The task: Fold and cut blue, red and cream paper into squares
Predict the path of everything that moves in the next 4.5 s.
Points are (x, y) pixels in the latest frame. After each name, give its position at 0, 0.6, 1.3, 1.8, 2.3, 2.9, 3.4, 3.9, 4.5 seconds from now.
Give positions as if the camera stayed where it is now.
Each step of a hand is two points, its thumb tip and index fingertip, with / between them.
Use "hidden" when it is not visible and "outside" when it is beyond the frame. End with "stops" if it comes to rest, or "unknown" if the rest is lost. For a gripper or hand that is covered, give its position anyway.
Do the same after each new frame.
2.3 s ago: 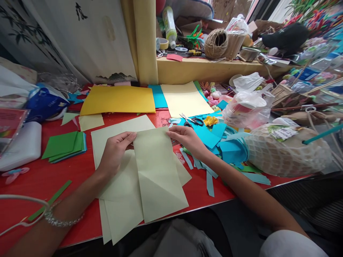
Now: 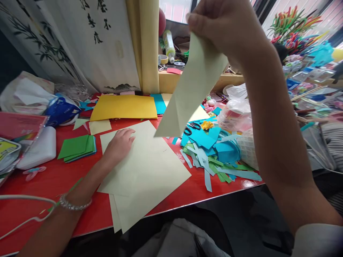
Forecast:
creased cream paper half-sheet: (190, 89) (162, 179) (170, 171) stops
cream paper half-sheet: (119, 170) (119, 170) (119, 170) (119, 170) (129, 148) (159, 167) (161, 172) (163, 175) (164, 178)
left hand: (135, 136)/(137, 133) (129, 140)/(136, 131) (138, 138)/(133, 134) (138, 139)/(136, 129) (124, 127)/(122, 122) (147, 136)/(147, 135) (147, 144)/(149, 139) (147, 145)/(147, 145) (147, 158)/(148, 145)
right hand: (187, 18)/(193, 40) (143, 141)/(145, 141) (168, 132)/(166, 136) (160, 162)/(157, 153) (160, 155)/(156, 146) (160, 156)/(169, 164) (167, 164)/(182, 174) (169, 165)/(183, 168) (166, 152)/(163, 158)

